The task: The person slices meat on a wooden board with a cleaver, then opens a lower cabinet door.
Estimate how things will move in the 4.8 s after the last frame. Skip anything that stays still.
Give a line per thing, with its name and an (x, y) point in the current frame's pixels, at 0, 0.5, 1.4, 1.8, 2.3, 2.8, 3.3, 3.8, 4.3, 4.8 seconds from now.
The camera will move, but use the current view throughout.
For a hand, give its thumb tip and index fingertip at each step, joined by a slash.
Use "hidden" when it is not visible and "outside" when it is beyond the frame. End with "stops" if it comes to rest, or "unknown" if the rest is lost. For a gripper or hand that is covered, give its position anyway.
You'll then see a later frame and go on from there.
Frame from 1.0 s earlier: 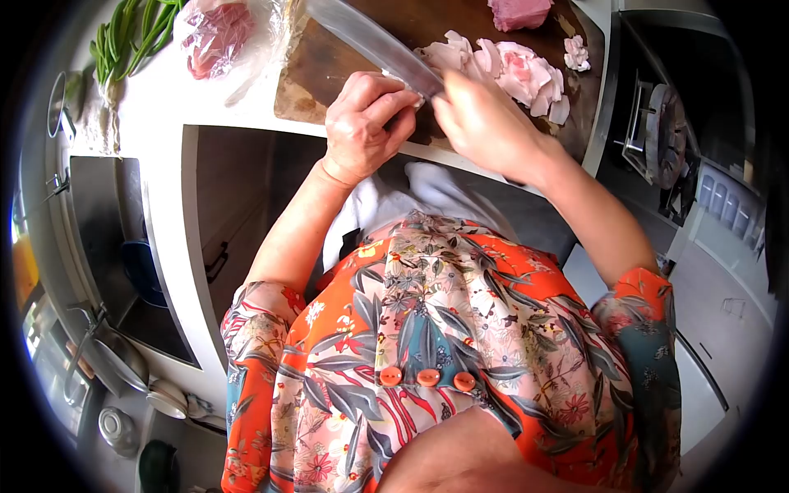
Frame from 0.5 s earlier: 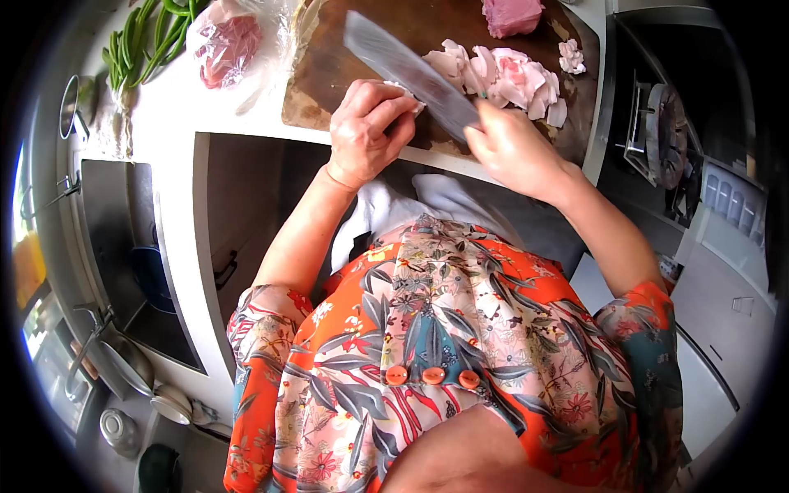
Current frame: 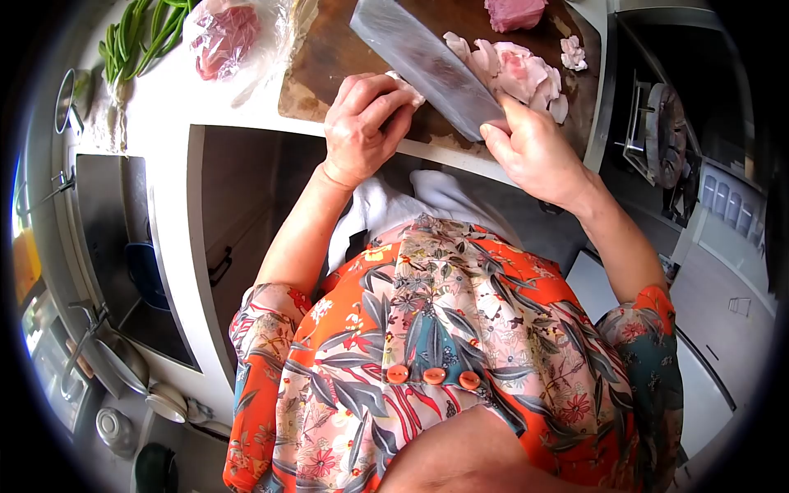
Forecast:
steel cleaver with black handle: (432, 68) (435, 77) (405, 63) (393, 56) (435, 84) (403, 61) (421, 71) (420, 72) (416, 70) (435, 82)
small piece of pork fat: (408, 89) (412, 98) (413, 96) (412, 97) (411, 96) (407, 93) (408, 95) (409, 96) (409, 97) (418, 108)
right hand: (484, 126)/(500, 131) (489, 135)/(506, 141) (464, 116)/(478, 113) (444, 108)/(461, 106) (487, 136)/(506, 140) (458, 108)/(476, 112) (478, 122)/(496, 128) (477, 122)/(496, 130) (472, 119)/(487, 124) (488, 137)/(504, 143)

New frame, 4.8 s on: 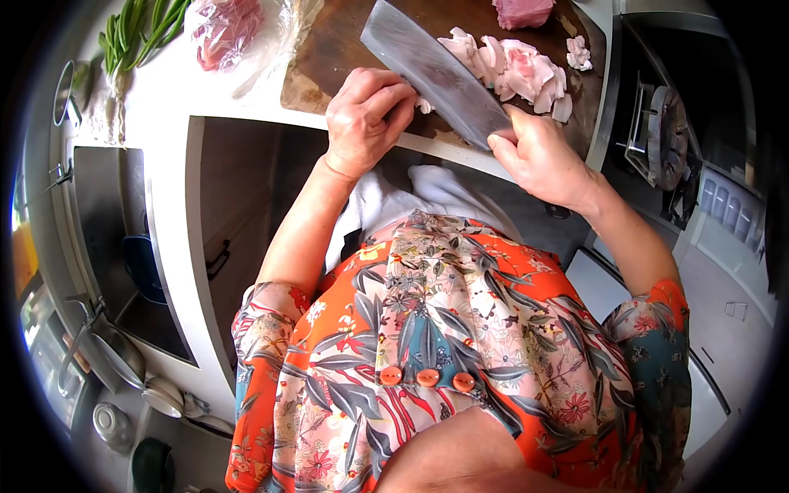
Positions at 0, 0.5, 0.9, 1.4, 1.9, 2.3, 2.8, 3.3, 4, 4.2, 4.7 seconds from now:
steel cleaver with black handle: (439, 76) (422, 68) (405, 58) (398, 53) (577, 78) (632, 114) (634, 128) (641, 82) (599, 70) (594, 140) (594, 140)
small piece of pork fat: (420, 102) (414, 96) (421, 104) (415, 104) (420, 96) (449, 43) hidden hidden hidden hidden hidden
beige wood-grain cabinet door: hidden hidden hidden hidden hidden hidden hidden hidden (457, 162) (457, 162) (447, 120)
left hand: (406, 96)/(411, 89) (402, 95)/(408, 87) (407, 98)/(412, 91) (402, 97)/(406, 92) (402, 99)/(416, 85) (447, 49)/(448, 38) (379, 59)/(383, 51) (334, 164)/(338, 155) (362, 199)/(362, 191) (355, 200)/(356, 193) (384, 180)/(390, 179)
right hand: (491, 133)/(507, 140) (473, 122)/(491, 121) (459, 114)/(471, 110) (455, 115)/(470, 112) (549, 129)/(554, 124) (583, 163)/(594, 156) (593, 175)/(604, 173) (601, 100)/(611, 99) (592, 78)/(599, 68) (596, 121)/(594, 108) (468, 124)/(467, 121)

